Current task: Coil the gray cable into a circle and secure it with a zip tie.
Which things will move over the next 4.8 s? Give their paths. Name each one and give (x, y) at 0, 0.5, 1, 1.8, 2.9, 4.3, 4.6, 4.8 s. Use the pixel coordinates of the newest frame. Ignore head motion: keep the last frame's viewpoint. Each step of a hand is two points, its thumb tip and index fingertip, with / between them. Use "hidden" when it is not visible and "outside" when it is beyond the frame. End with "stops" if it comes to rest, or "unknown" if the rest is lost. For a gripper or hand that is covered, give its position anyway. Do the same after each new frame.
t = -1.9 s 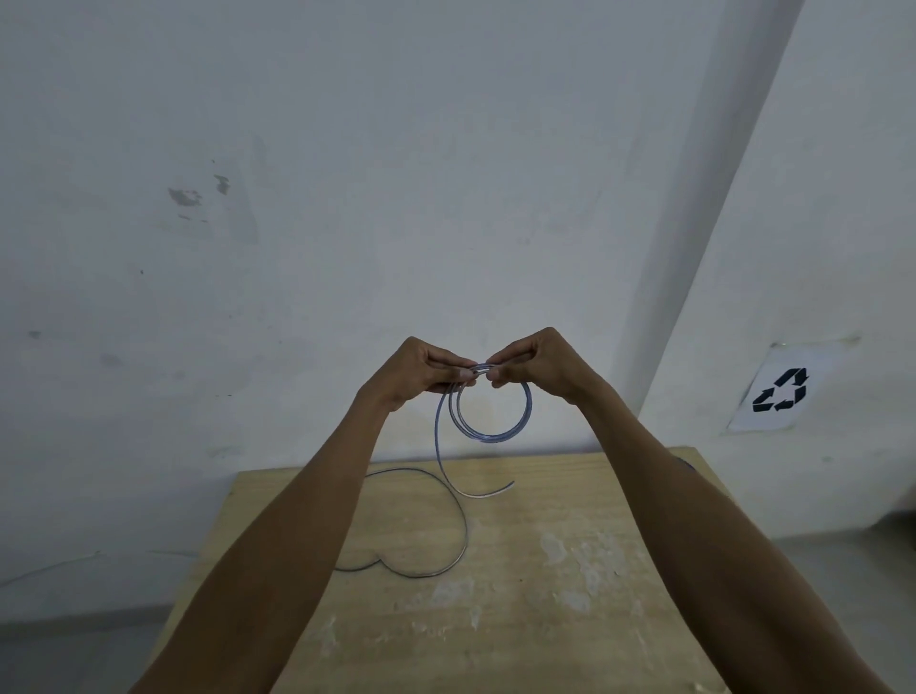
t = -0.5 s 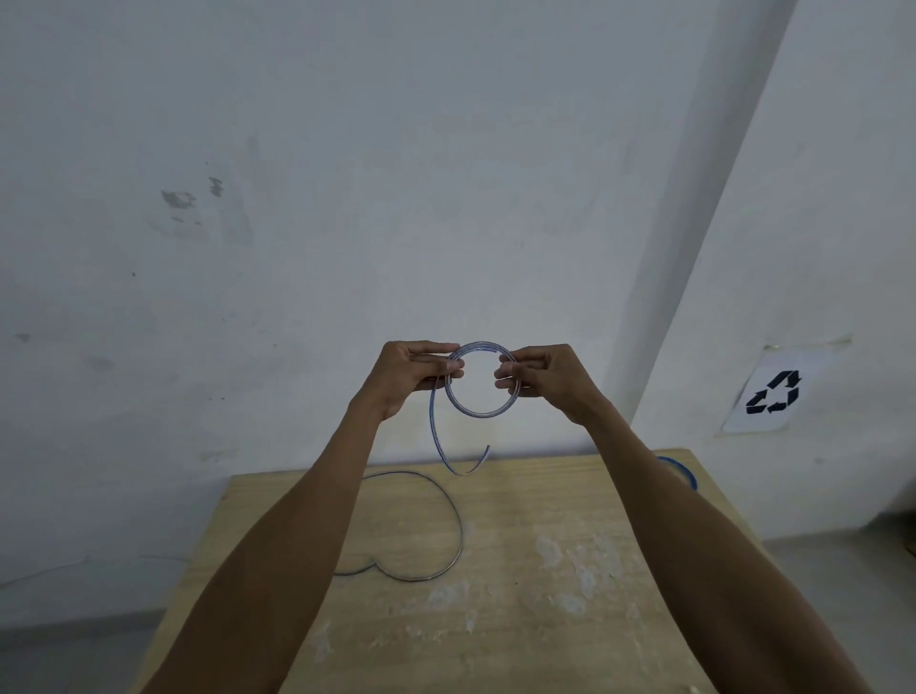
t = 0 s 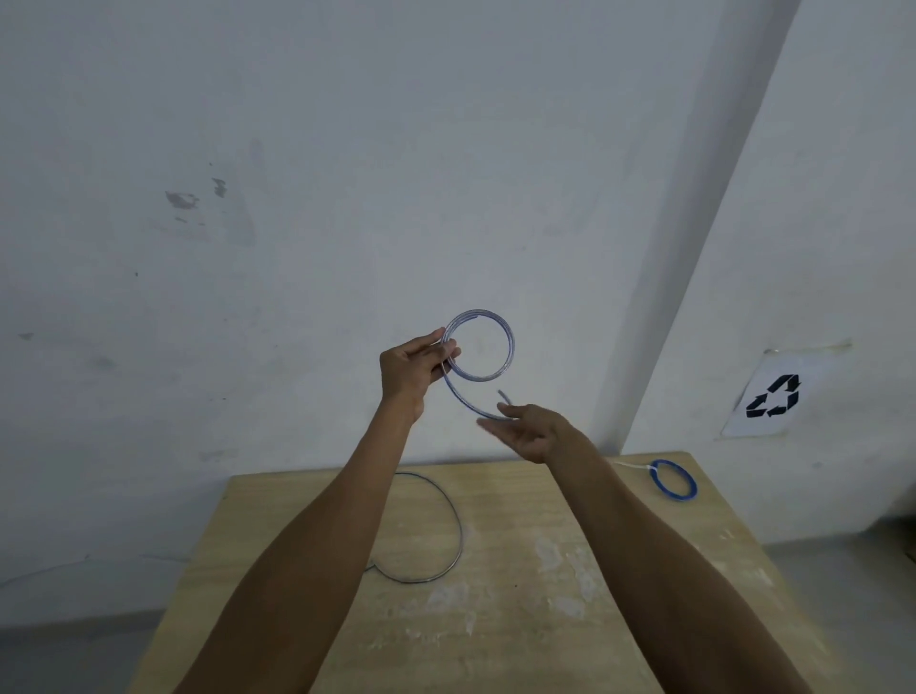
gray cable: (478, 352) (484, 377) (477, 377) (470, 362) (490, 395) (502, 374) stops
left hand: (454, 348)/(446, 335) (458, 376)/(455, 359) (449, 371)/(449, 354) (441, 355)/(441, 338) (461, 376)/(465, 360) (483, 405)/(480, 387) (482, 411)/(482, 390) (475, 382)/(473, 371)
right hand: (494, 412)/(492, 415) (522, 371)/(518, 361) (516, 377)/(511, 356) (492, 392)/(500, 341) (514, 363)/(509, 358) (523, 357)/(528, 348) stops

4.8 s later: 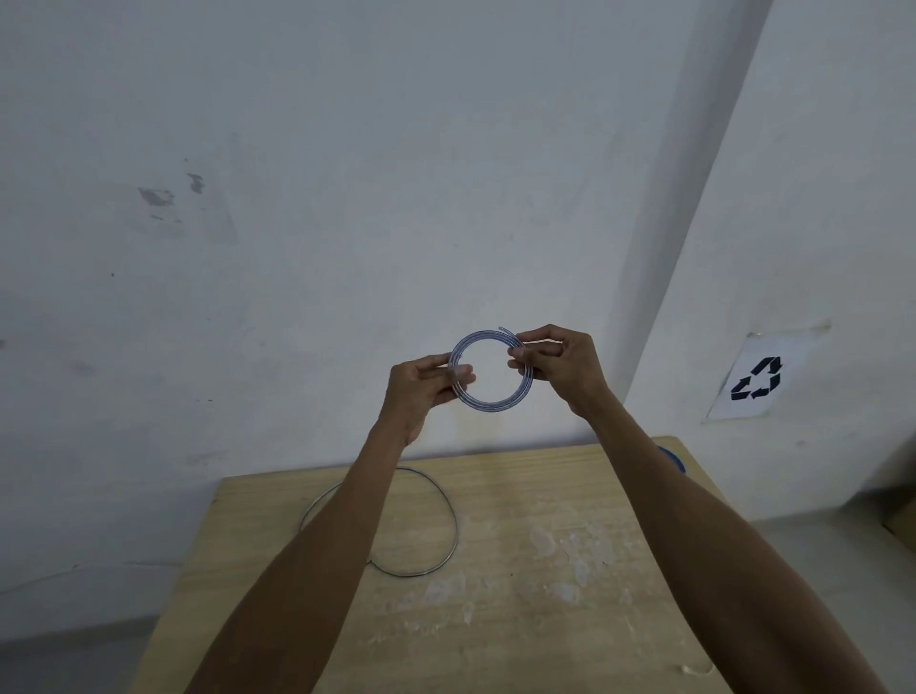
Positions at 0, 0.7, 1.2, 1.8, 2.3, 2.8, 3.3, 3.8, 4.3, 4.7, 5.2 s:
gray cable: (491, 371) (488, 415) (487, 405) (488, 400) (491, 396) (487, 399) (505, 422) (584, 456) (664, 485) (675, 503) (643, 494)
white zip tie: (701, 671) (701, 671) (701, 671) (701, 671) (701, 671) (701, 671) (701, 671) (701, 671) (701, 671) (704, 666) (662, 496)
left hand: (466, 375)/(464, 363) (478, 379)/(479, 365) (472, 372)/(474, 366) (471, 368)/(474, 360) (475, 370)/(473, 359) (471, 368)/(472, 360) (488, 395)/(489, 382) (571, 425)/(571, 416) (650, 460)/(647, 454) (662, 479)/(658, 472) (638, 465)/(634, 460)
right hand: (515, 353)/(519, 345) (500, 383)/(496, 372) (498, 382)/(490, 359) (499, 369)/(492, 356) (504, 354)/(494, 355) (497, 370)/(492, 361) (518, 385)/(510, 382) (600, 426)/(597, 420) (721, 590)/(721, 590) (697, 662)/(692, 656) (665, 491)/(667, 492)

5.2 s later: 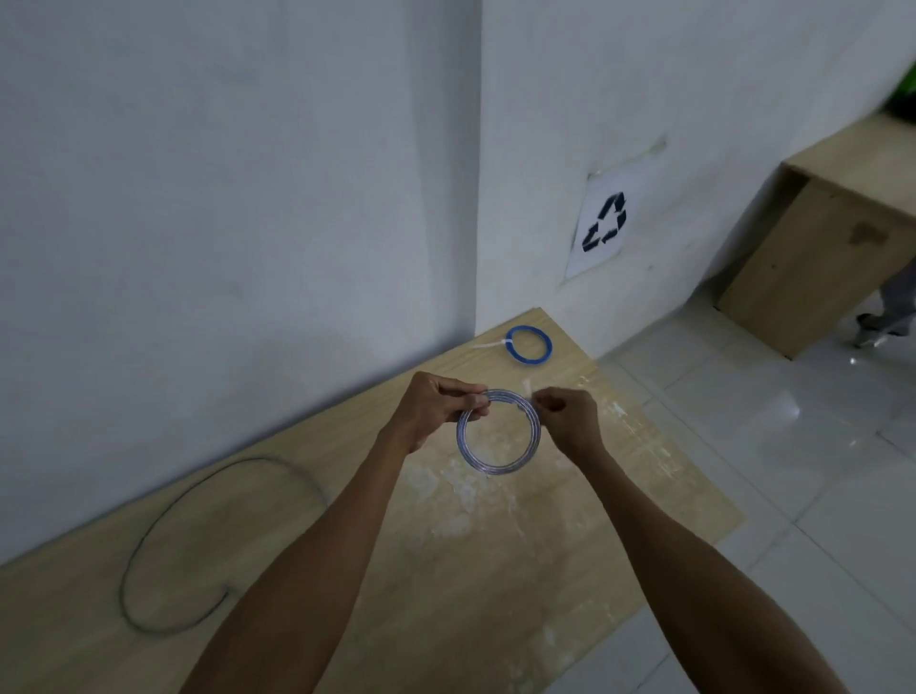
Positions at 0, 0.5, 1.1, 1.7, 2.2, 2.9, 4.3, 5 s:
gray cable: (498, 432) (389, 452) (333, 417) (343, 426) (344, 427) (339, 428) (359, 428) (311, 408)
white zip tie: (530, 398) (398, 421) (331, 380) (335, 363) (334, 356) (331, 353) (353, 337) (300, 334)
left hand: (486, 403)/(484, 393) (368, 419)/(369, 405) (300, 399)/(299, 393) (311, 398)/(309, 365) (307, 396)/(301, 351) (307, 388)/(298, 346) (328, 395)/(336, 374) (274, 375)/(278, 360)
right hand: (524, 410)/(527, 410) (384, 388)/(381, 391) (343, 392)/(304, 354) (300, 373)/(298, 386) (321, 373)/(309, 377) (303, 365)/(307, 385) (318, 310)/(321, 306) (305, 365)/(299, 359)

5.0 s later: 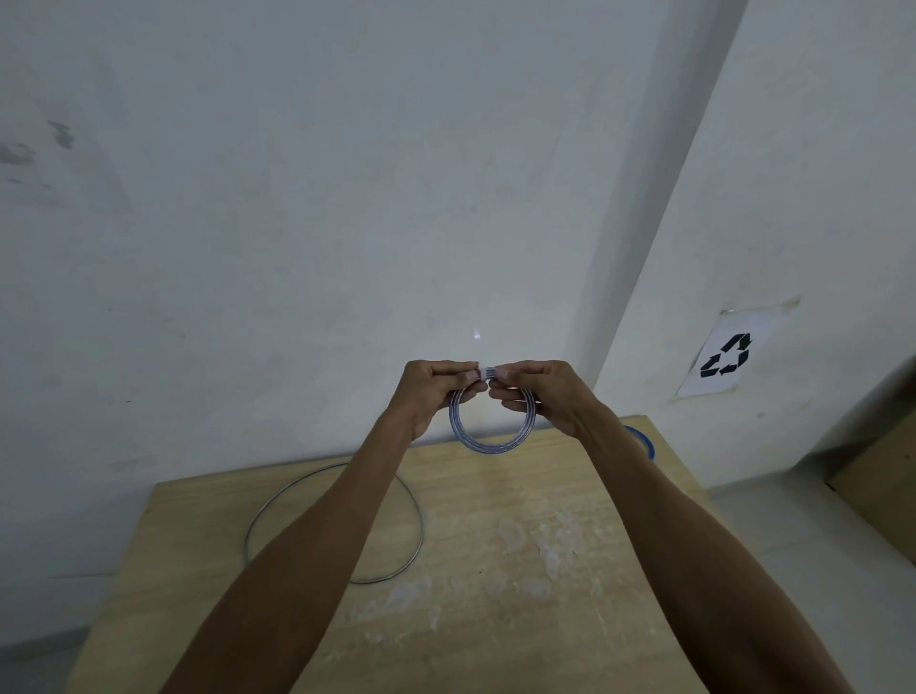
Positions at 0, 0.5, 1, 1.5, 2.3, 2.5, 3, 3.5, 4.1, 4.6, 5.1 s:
gray cable: (492, 412) (488, 406) (486, 414) (481, 410) (474, 403) (473, 403) (474, 401) (486, 418) (539, 405) (634, 422) (642, 437)
white zip tie: (479, 362) (478, 362) (485, 358) (478, 355) (464, 353) (463, 351) (467, 351) (489, 361) (514, 361) (595, 401) (606, 425)
left hand: (476, 379)/(479, 370) (477, 376)/(478, 360) (484, 367)/(487, 373) (476, 363)/(480, 369) (462, 361)/(469, 364) (461, 360)/(469, 363) (462, 362)/(470, 363) (489, 367)/(490, 380) (520, 383)/(528, 377) (620, 433)/(611, 425) (631, 441)/(625, 441)
right hand: (501, 378)/(493, 374) (496, 372)/(496, 366) (497, 341)/(491, 351) (487, 340)/(484, 352) (496, 375)/(493, 371) (489, 373)/(489, 371) (490, 369)/(490, 354) (485, 339)/(486, 341) (569, 425)/(566, 422) (654, 443)/(656, 433) (661, 446)/(664, 446)

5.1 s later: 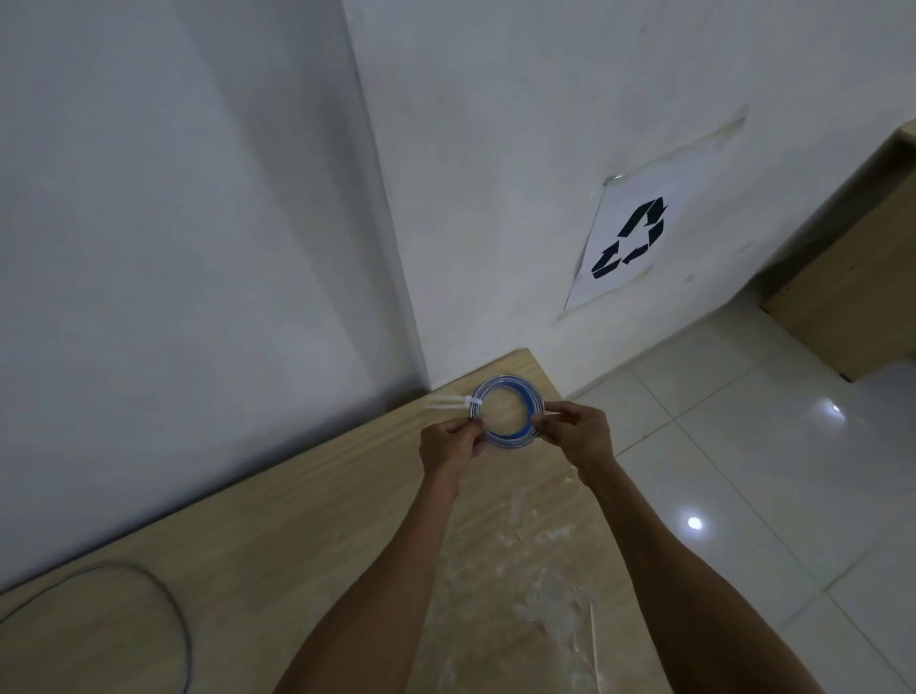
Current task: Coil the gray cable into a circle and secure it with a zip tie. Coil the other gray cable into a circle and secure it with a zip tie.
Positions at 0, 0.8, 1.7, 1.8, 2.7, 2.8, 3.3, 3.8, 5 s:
gray cable: (89, 637) (89, 637) (80, 676) (75, 693) outside outside outside outside outside
left hand: (489, 426)/(483, 425) (461, 442)/(453, 444) outside outside outside outside outside outside outside
right hand: (533, 422)/(541, 414) (521, 428)/(543, 410) outside/(238, 663) outside/(172, 693) outside outside outside outside outside

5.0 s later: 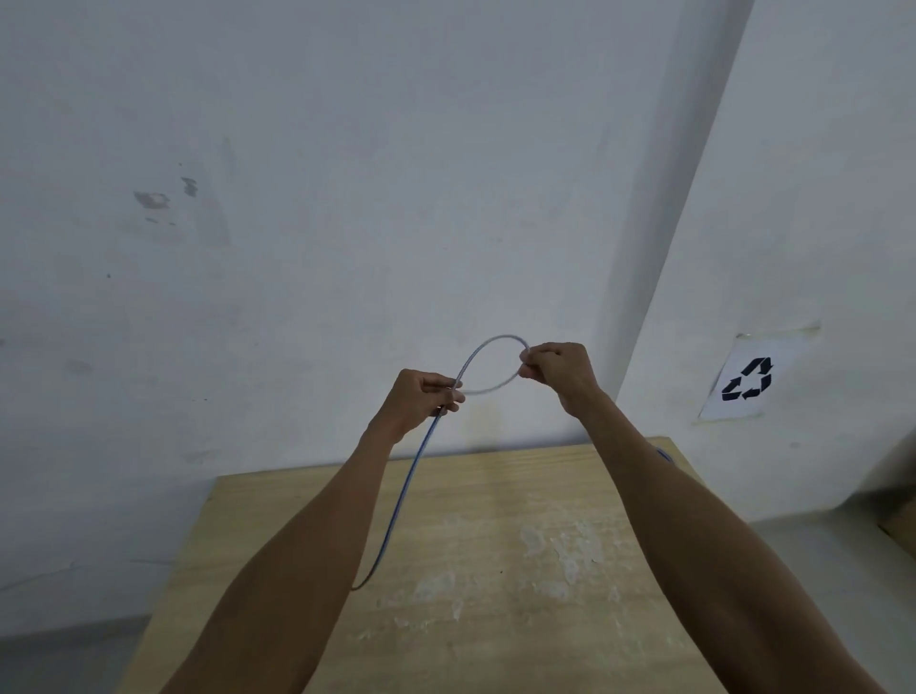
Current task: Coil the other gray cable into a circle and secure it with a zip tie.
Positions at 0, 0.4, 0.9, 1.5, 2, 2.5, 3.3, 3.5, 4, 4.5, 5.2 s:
gray cable: (455, 393) (466, 380) (465, 390) (457, 404) (462, 408) (458, 374) (491, 374) (493, 375) (471, 390) (485, 413) (508, 412)
left hand: (454, 396)/(458, 390) (458, 363)/(466, 367) (449, 359)/(461, 362) (449, 367)/(456, 361) (462, 375)/(466, 374) (450, 341)/(449, 334) (446, 362)/(449, 352) (450, 369)/(453, 358) (444, 383)/(450, 371) (461, 409)/(464, 402) (492, 416)/(498, 407)
right hand: (527, 362)/(525, 364) (507, 363)/(507, 366) (500, 363)/(495, 359) (500, 379)/(491, 366) (496, 378)/(489, 367) (490, 417)/(504, 411) (515, 383)/(539, 366) (515, 375)/(524, 364) (500, 373)/(494, 379) (508, 401)/(504, 406) (529, 391)/(517, 398)

